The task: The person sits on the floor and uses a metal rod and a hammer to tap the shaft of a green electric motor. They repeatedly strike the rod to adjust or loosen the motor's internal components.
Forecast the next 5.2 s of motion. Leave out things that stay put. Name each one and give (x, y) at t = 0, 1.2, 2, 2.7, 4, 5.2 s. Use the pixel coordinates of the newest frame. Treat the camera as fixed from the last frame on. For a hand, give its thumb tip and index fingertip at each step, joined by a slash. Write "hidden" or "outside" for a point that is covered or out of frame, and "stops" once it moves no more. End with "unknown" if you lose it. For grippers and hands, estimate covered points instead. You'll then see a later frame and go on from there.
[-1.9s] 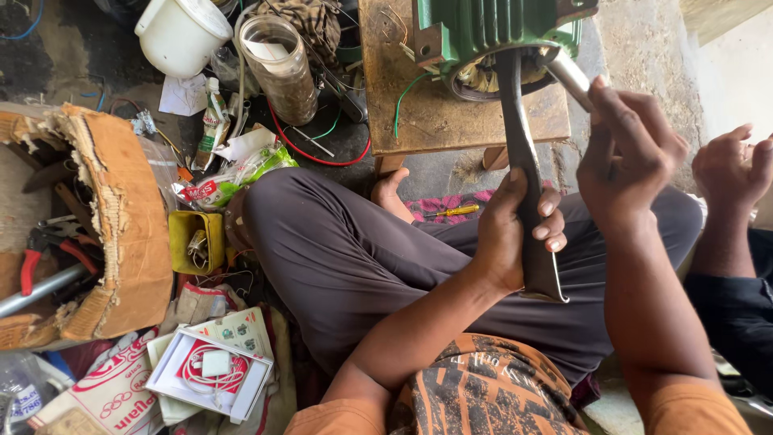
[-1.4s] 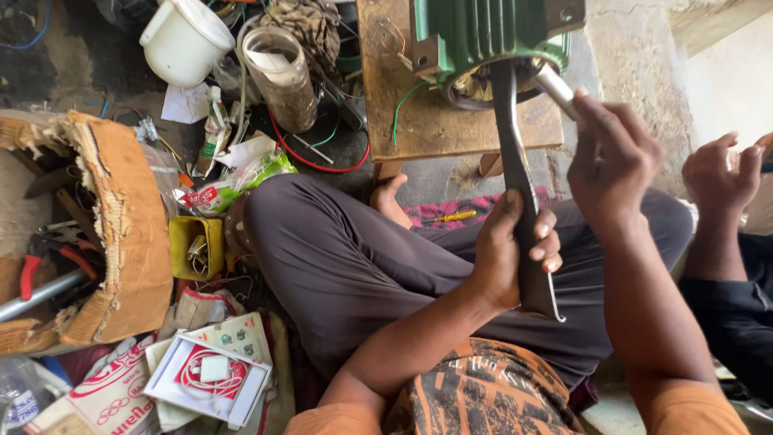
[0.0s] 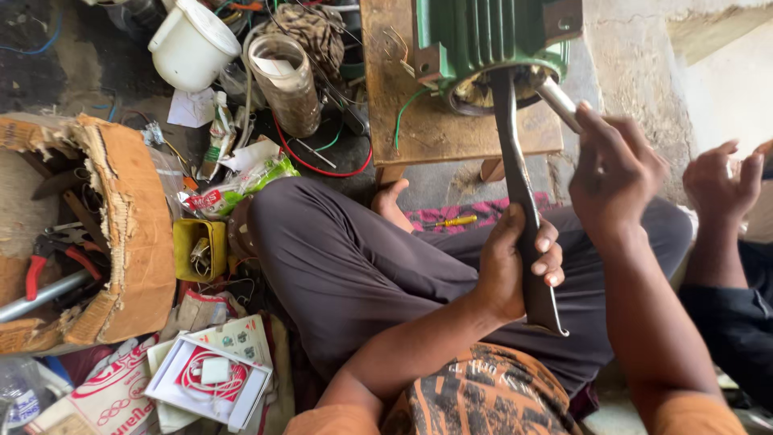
long flat metal bar with hooked end: (521, 201) (515, 201) (514, 201) (515, 190) (503, 200) (507, 192)
short shiny steel rod: (569, 114) (550, 131) (576, 204) (612, 132) (561, 180) (555, 177)
left hand: (511, 207)/(532, 224) (504, 199)/(524, 235) (502, 218)/(529, 236) (501, 193)/(523, 223) (492, 220)/(518, 239) (497, 205)/(522, 225)
right hand: (589, 131)/(581, 115) (571, 148)/(557, 128) (579, 214)/(602, 197) (608, 140)/(614, 132) (566, 183)/(573, 172) (557, 181)/(564, 169)

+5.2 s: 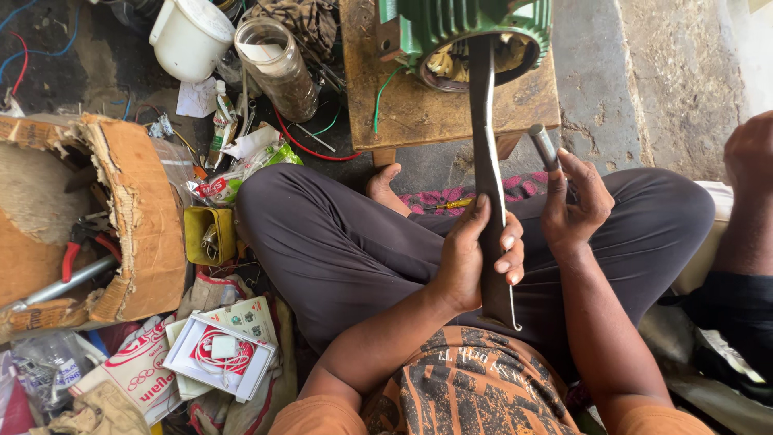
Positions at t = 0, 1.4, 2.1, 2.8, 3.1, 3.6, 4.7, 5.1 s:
short shiny steel rod: (552, 162) (521, 113) (518, 111) (517, 109) (517, 109) (516, 108) (546, 107) (541, 109)
left hand: (477, 195)/(504, 217) (499, 190)/(517, 205) (494, 187)/(516, 205) (492, 184)/(514, 203) (491, 185)/(515, 203) (491, 185)/(514, 203) (488, 188)/(513, 209) (487, 186)/(517, 209)
right hand: (555, 166)/(563, 153) (534, 132)/(531, 108) (532, 132)/(530, 102) (529, 127)/(527, 98) (528, 127)/(528, 98) (530, 127)/(527, 97) (558, 123)/(558, 107) (552, 126)/(552, 107)

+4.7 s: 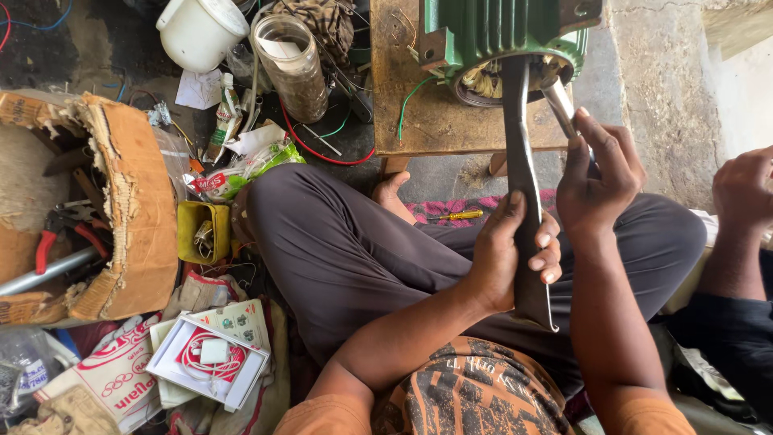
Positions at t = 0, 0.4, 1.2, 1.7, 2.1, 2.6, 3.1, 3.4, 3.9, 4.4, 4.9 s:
short shiny steel rod: (568, 120) (562, 121) (548, 117) (568, 118) (573, 113) (579, 112) (560, 111) (556, 115) (574, 109) (585, 109) (563, 118)
right hand: (578, 136)/(580, 120) (571, 138)/(574, 120) (570, 133)/(561, 118) (579, 133)/(580, 117) (584, 131)/(588, 113) (589, 130)/(594, 112) (574, 129)/(573, 111) (569, 134)/(569, 115) (587, 130)/(590, 110) (586, 129)/(589, 106) (577, 136)/(577, 119)

